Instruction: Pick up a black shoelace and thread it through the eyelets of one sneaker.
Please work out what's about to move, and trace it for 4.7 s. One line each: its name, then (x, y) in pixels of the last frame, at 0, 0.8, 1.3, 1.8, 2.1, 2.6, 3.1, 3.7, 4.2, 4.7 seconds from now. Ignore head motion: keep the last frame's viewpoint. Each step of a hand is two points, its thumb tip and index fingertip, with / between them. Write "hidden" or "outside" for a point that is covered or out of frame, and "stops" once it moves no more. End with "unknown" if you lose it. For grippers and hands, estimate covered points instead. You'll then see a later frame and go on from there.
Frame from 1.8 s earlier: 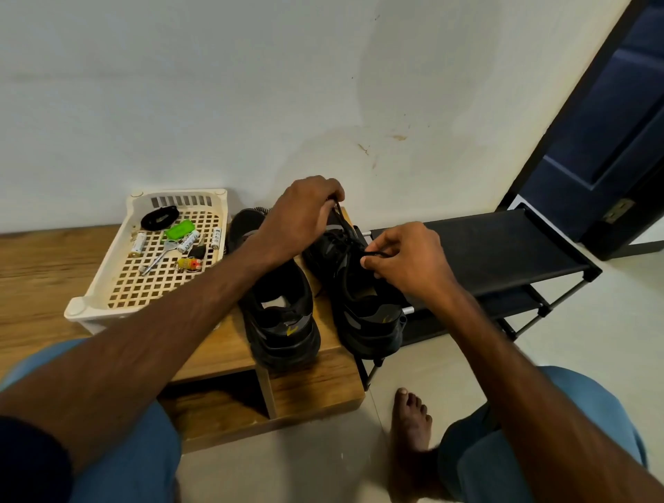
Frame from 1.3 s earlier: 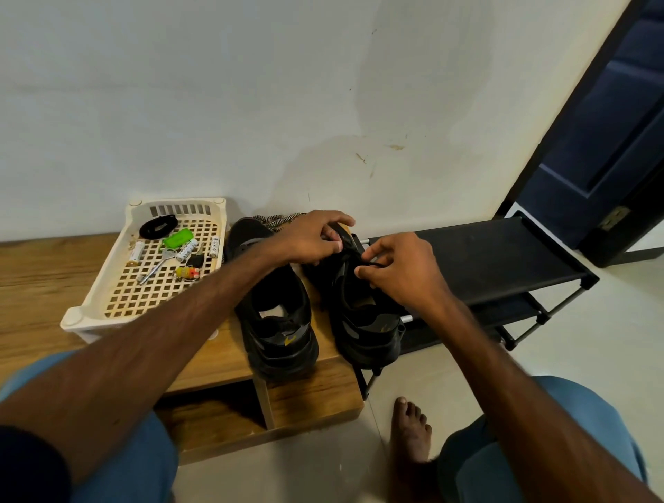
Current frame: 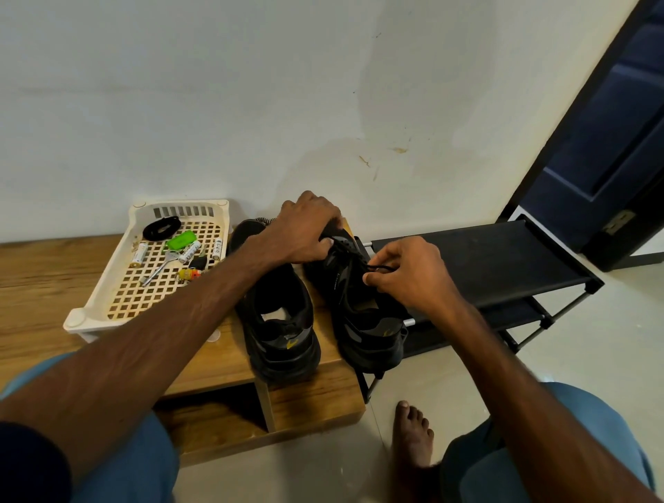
left hand: (328, 242)/(339, 228) (349, 253)/(359, 248) (346, 250)/(351, 245) (346, 249)/(347, 242) (345, 249)/(343, 243) (340, 253)/(338, 249) (353, 248)/(346, 245) (366, 240)/(341, 237) (337, 253)/(338, 254) (321, 263)/(320, 254)
right hand: (363, 276)/(370, 266) (366, 260)/(368, 259) (366, 268)/(368, 271) (373, 272)/(367, 274) (373, 274)/(369, 278) (364, 277)/(366, 283) (357, 271)/(363, 278) (375, 240)/(373, 236) (375, 266)/(368, 259) (413, 245)/(393, 238)

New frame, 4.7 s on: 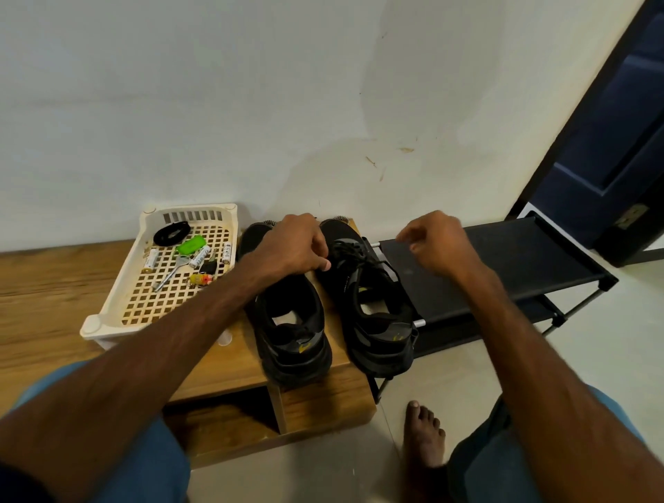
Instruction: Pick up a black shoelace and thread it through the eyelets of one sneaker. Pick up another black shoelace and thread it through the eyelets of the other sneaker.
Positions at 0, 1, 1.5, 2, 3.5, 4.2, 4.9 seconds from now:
black sneaker: (370, 307) (370, 307) (366, 304) (345, 292) (354, 293) stops
black sneaker: (286, 311) (286, 311) (287, 314) (276, 303) (273, 301) (284, 301) (284, 301)
black shoelace: (353, 256) (358, 256) (343, 245) stops
black shoelace: (171, 233) (171, 233) (171, 233) (171, 233) (202, 205) (309, 227) (348, 223)
left hand: (329, 266)/(328, 257) (342, 269)/(355, 242) (301, 274)/(293, 253) (284, 267)/(292, 234) (199, 203)/(197, 208) (292, 226)/(296, 223) (202, 193)/(198, 213)
right hand: (421, 246)/(402, 240) (375, 256)/(364, 253) (377, 278)/(358, 260) (363, 264)/(349, 261) (283, 244)/(270, 243) (320, 230)/(317, 215) (345, 205)/(339, 223)

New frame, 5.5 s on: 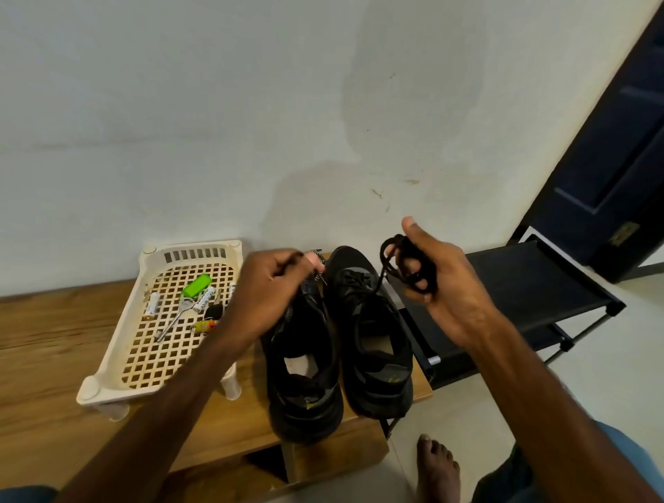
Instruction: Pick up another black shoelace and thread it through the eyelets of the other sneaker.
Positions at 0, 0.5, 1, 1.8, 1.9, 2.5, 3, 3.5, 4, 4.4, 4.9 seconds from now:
black shoelace: (403, 263) (396, 252) (359, 241) (311, 222) (307, 223) (372, 251) (319, 232) (252, 258) (272, 231) (267, 254) (276, 233)
left hand: (315, 255)/(323, 264) (348, 276)/(347, 246) (266, 206)/(279, 233) (221, 212)/(221, 222) (179, 227)/(183, 233) (350, 246)/(367, 266) (278, 216)/(286, 223) (214, 211)/(223, 216) (250, 208)/(268, 212) (275, 262)/(277, 248) (287, 264)/(257, 217)
right hand: (408, 222)/(388, 254) (406, 243)/(387, 243) (422, 250)/(414, 249) (416, 226)/(409, 258) (453, 209)/(443, 242) (373, 259)/(351, 262) (385, 253)/(374, 284) (411, 245)/(398, 249) (377, 257)/(365, 246) (347, 282)/(341, 264) (339, 273)/(324, 265)

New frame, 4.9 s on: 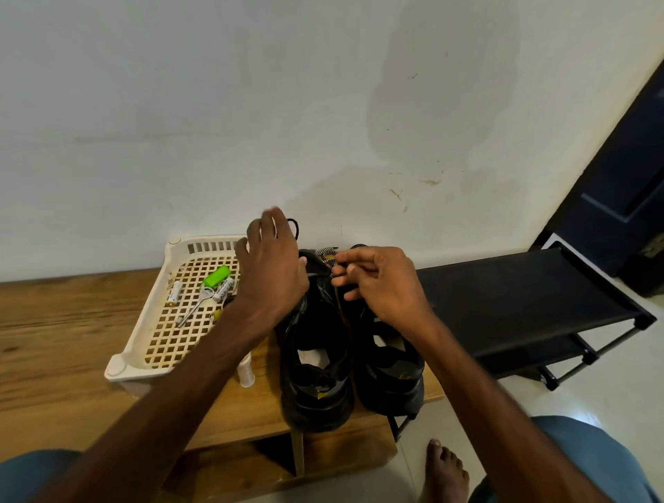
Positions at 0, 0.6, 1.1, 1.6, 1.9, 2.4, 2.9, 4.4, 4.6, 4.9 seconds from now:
black shoelace: (295, 227) (331, 266) (245, 218) (307, 280) (313, 276) (312, 276) (314, 276) (290, 249) (289, 249) (377, 227)
left hand: (304, 258)/(277, 211) (332, 257)/(342, 241) (257, 191)/(250, 186) (309, 277)/(310, 275) (315, 278)/(314, 278) (311, 283)/(312, 282) (311, 281)/(312, 279) (264, 223)/(266, 217) (266, 215)/(266, 218) (284, 252)/(287, 255)
right hand: (355, 269)/(340, 260) (344, 260)/(338, 257) (309, 284)/(318, 283) (321, 283)/(321, 286) (334, 280)/(327, 286) (332, 280)/(325, 285) (331, 282)/(325, 287) (336, 289)/(337, 288) (340, 257)/(335, 262) (382, 206)/(375, 205)

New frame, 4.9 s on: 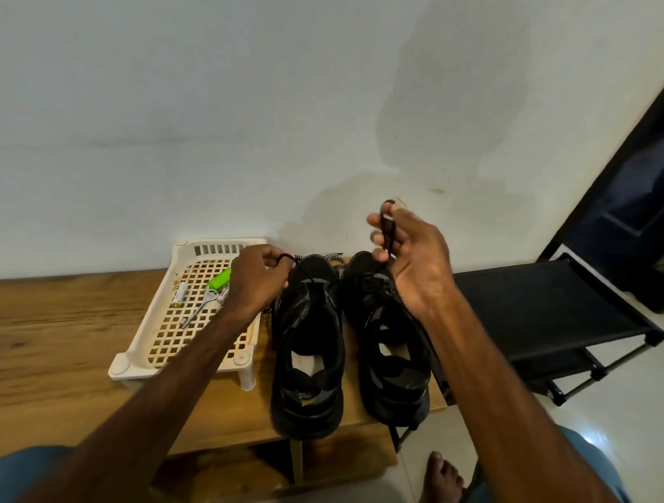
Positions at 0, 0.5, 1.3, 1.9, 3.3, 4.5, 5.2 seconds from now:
black shoelace: (382, 233) (340, 254) (342, 239) (293, 230) (378, 246) (305, 281) (301, 282)
left hand: (289, 256)/(292, 259) (297, 251)/(298, 249) (329, 212)/(338, 239) (266, 201)/(285, 214) (326, 260)/(319, 264) (302, 286)/(295, 281) (292, 290)/(294, 288)
right hand: (388, 212)/(380, 212) (358, 224)/(351, 227) (356, 225)/(342, 230) (369, 254)/(365, 270) (357, 252)/(369, 225) (316, 276)/(312, 278) (315, 284)/(307, 287)

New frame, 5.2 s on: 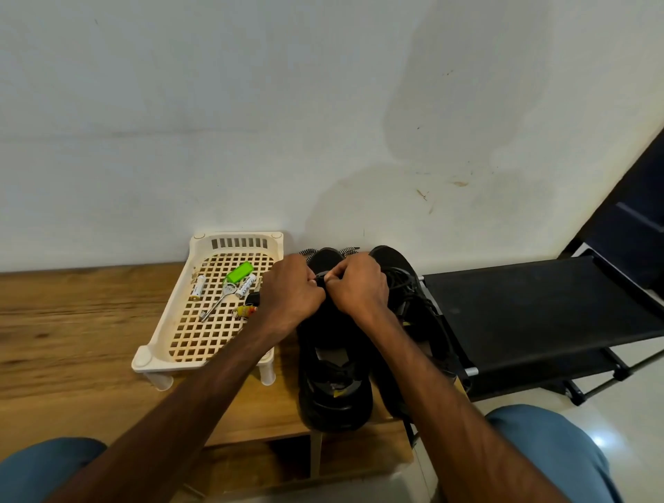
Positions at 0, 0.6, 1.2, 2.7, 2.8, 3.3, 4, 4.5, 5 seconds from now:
black shoelace: (321, 276) (316, 278) (323, 276) (300, 248) (290, 253) (312, 255) (331, 275) (295, 203) (305, 174)
left hand: (311, 284)/(313, 282) (306, 283)/(311, 276) (313, 284)/(316, 279) (273, 225)/(283, 223) (248, 207)/(248, 203) (298, 234)/(309, 238) (311, 283)/(311, 286) (268, 173)/(279, 172) (281, 130)/(300, 128)
right hand: (334, 278)/(326, 282) (331, 279)/(326, 285) (333, 284)/(332, 285) (335, 284)/(328, 279) (334, 285)/(326, 279) (359, 272)/(351, 261) (367, 254)/(366, 261) (369, 271)/(375, 264) (366, 239)/(363, 222)

